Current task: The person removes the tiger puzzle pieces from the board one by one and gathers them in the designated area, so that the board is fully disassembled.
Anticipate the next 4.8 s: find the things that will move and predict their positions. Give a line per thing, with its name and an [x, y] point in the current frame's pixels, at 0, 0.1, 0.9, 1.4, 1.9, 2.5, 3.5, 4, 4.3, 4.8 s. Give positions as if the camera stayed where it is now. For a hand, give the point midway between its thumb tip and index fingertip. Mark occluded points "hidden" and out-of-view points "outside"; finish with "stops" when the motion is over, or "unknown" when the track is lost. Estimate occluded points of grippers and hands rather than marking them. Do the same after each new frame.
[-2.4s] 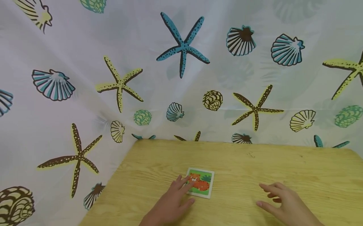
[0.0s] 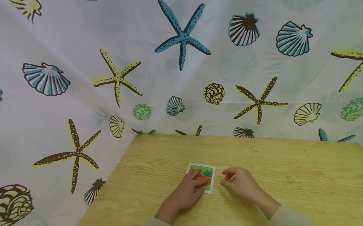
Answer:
right hand: [208, 172] [206, 170] [198, 168] [198, 167] [199, 167] [199, 167] [197, 169] stops

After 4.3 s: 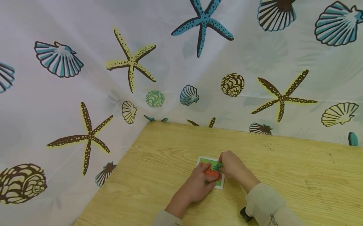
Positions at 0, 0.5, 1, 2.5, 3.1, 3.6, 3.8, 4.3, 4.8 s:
green and teal leaf puzzle piece: [218, 166] [218, 165] [218, 166] [232, 166] [233, 169] stops
right hand: [207, 161] [207, 160] [206, 159] [220, 159] [221, 160] [224, 161] [224, 162] [225, 160] [224, 157]

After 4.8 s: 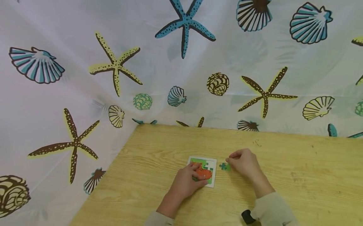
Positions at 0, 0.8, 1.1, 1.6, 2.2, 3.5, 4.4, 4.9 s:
orange and dark green puzzle piece: [209, 173] [209, 173] [209, 173] [209, 173] [209, 172] [211, 164] [223, 162] [232, 162]
right hand: [214, 155] [204, 161] [202, 163] [199, 166] [199, 167] [203, 159] [212, 155] [220, 154]

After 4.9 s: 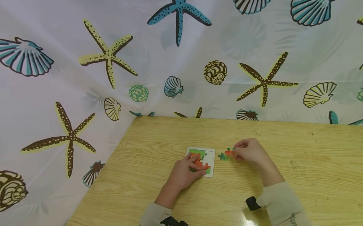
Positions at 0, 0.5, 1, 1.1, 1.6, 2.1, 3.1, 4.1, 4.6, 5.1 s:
orange and dark green puzzle piece: [230, 153] [236, 156] stops
right hand: [219, 146] [224, 149] [225, 150] [225, 150] [225, 152] [224, 151] [209, 153] [198, 162] [196, 164] [196, 165]

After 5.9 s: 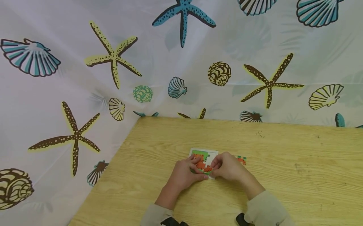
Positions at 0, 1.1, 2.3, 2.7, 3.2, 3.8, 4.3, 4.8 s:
orange and light green corner puzzle piece: [208, 171] [212, 169] [224, 162] [229, 159] [231, 157] [241, 157] [251, 160] [256, 162]
right hand: [199, 166] [201, 161] [211, 154] [215, 151] [218, 150] [227, 150] [236, 152] [240, 155]

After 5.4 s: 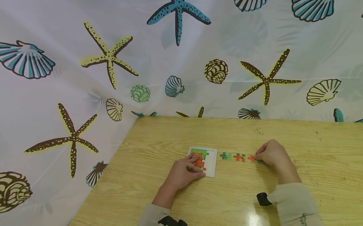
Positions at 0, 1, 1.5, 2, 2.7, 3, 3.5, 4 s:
right hand: [239, 153] [233, 147] [224, 148] [214, 152] [198, 152] [196, 153] [194, 151] [194, 149]

